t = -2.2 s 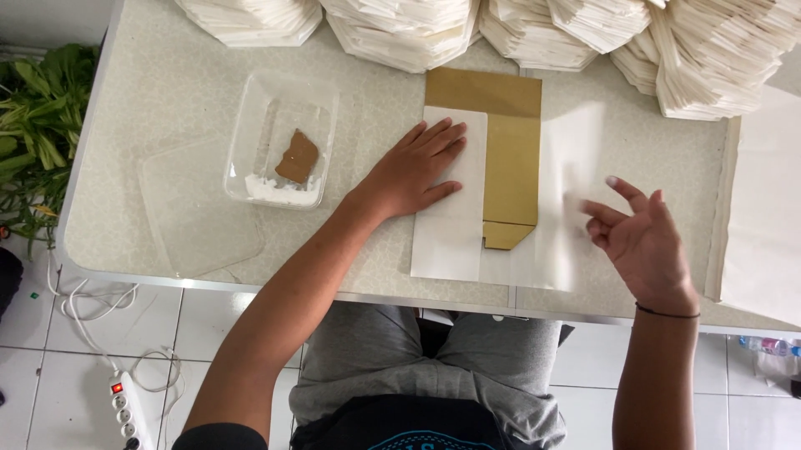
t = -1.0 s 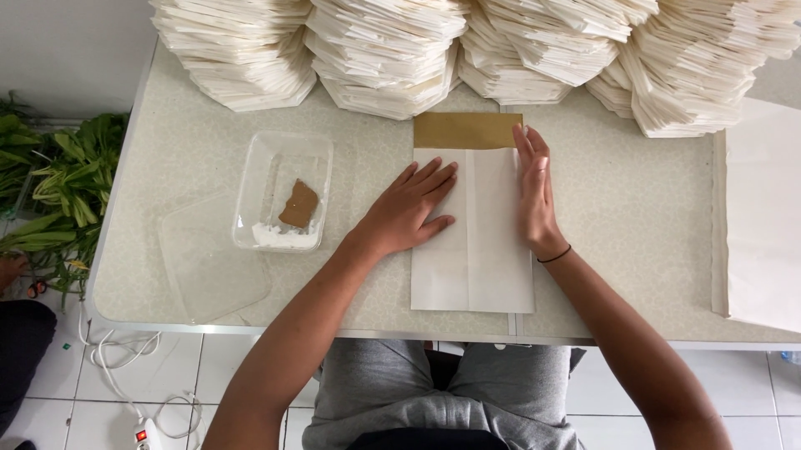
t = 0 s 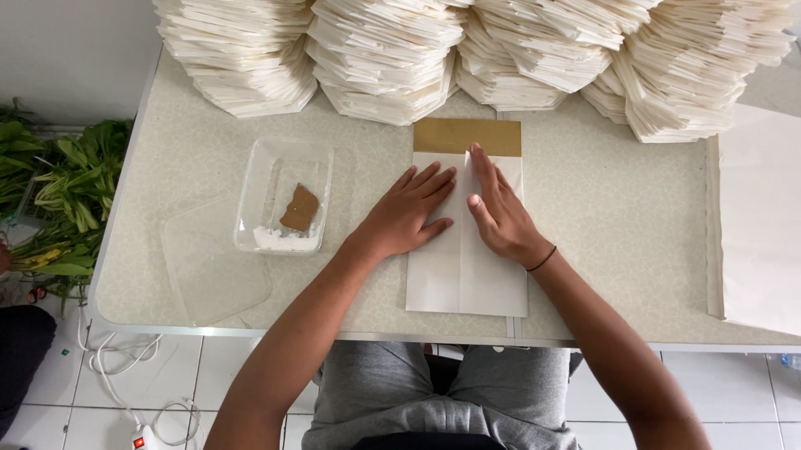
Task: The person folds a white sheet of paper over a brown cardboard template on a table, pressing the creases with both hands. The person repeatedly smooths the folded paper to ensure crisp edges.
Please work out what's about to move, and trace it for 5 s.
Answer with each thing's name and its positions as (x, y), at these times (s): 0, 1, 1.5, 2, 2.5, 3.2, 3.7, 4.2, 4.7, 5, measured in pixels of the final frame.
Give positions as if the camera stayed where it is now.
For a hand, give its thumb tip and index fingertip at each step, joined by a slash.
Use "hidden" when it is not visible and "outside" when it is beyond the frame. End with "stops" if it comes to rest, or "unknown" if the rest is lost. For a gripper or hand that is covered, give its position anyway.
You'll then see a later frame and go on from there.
right hand: (470, 198)/(473, 147) (484, 177)/(485, 140) (482, 172)/(483, 139) (484, 166)/(483, 141) (480, 162)/(475, 139) (484, 153)/(483, 127) (439, 236)/(466, 178) (437, 226)/(465, 165) (468, 203)/(489, 147) (452, 220)/(465, 167)

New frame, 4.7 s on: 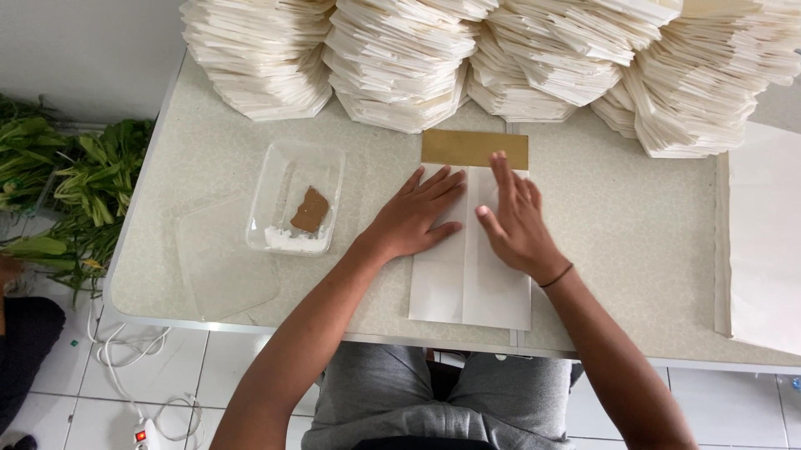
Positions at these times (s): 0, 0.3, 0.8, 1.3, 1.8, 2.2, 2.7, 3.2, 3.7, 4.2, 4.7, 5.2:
right hand: (475, 208)/(498, 153) (459, 224)/(473, 173) (465, 219)/(477, 168) (486, 211)/(499, 154) (484, 222)/(484, 162) (491, 235)/(476, 175) (500, 238)/(479, 178) (505, 236)/(480, 179) (511, 243)/(480, 186) (514, 256)/(474, 199) (518, 257)/(473, 202) (506, 239)/(474, 193)

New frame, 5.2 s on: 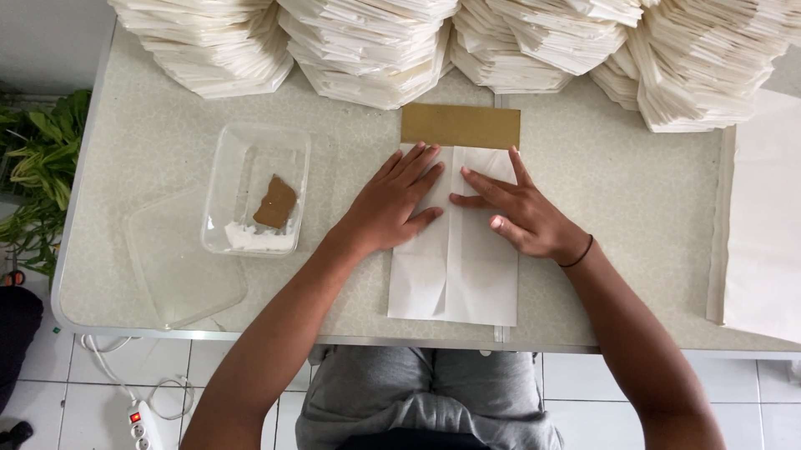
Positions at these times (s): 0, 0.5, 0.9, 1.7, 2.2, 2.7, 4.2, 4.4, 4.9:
left hand: (442, 212)/(443, 168) (443, 208)/(445, 165) (444, 204)/(445, 164) (443, 194)/(444, 169) stops
right hand: (492, 224)/(457, 172) (506, 215)/(475, 157) (499, 224)/(471, 163) (491, 252)/(463, 190) (495, 262)/(463, 196) (490, 290)/(453, 219) (486, 312)/(460, 244) (481, 327)/(453, 258) (484, 319)/(467, 245)

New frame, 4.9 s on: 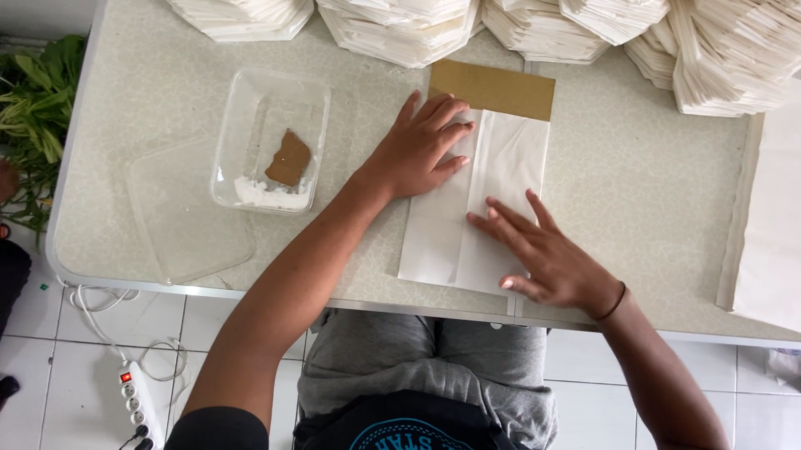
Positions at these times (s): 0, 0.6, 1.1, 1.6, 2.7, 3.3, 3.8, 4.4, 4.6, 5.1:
left hand: (461, 162)/(466, 137) (462, 160)/(465, 137) (468, 160)/(470, 126) (466, 160)/(469, 128) (467, 160)/(469, 128) (469, 157)/(474, 116) (467, 154)/(472, 115) (463, 151)/(481, 128) stops
right hand: (498, 285)/(487, 209) (498, 319)/(478, 242) (487, 323)/(472, 262) (493, 358)/(470, 293) (467, 326)/(483, 264) (489, 271)/(501, 208) (491, 143)/(495, 81) (516, 132)/(509, 73) stops

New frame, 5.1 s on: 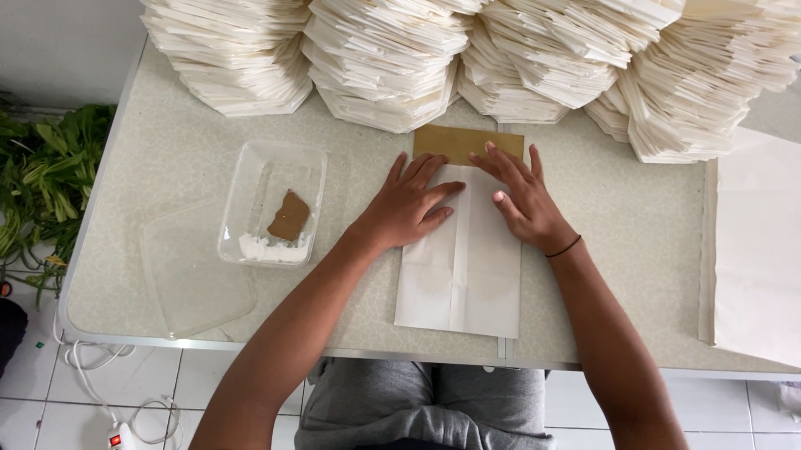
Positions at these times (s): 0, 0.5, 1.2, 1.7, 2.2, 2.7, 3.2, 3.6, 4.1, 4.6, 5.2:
left hand: (448, 209)/(464, 188) (447, 208)/(462, 189) (448, 208)/(459, 189) (449, 208)/(459, 188) (468, 225)/(480, 209) (466, 253)/(477, 228) (466, 256)/(474, 229) (466, 257)/(475, 231) (493, 287)/(520, 270) (490, 289)/(523, 283) (489, 287)/(522, 266)
right hand: (493, 193)/(487, 141) (492, 197)/(490, 142) (520, 173)/(549, 122) (512, 200)/(543, 136) (510, 220)/(539, 153) (516, 273)/(538, 214) (521, 315)/(522, 262) (531, 325)/(530, 272) (540, 322)/(542, 266) (537, 358)/(528, 299) (546, 335)/(543, 273)

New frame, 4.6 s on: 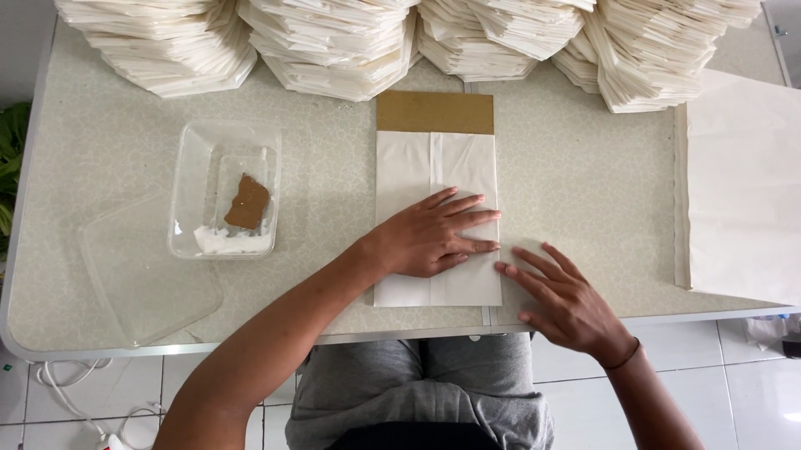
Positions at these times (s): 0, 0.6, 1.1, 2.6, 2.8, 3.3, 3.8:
left hand: (464, 258)/(496, 248) (463, 256)/(494, 231) (463, 257)/(493, 229) (465, 247)/(492, 225) stops
right hand: (514, 322)/(501, 264) (521, 298)/(514, 237) (520, 362)/(495, 297) (477, 305)/(502, 243) (477, 312)/(499, 250) (498, 352)/(510, 293) (481, 312)/(507, 245)

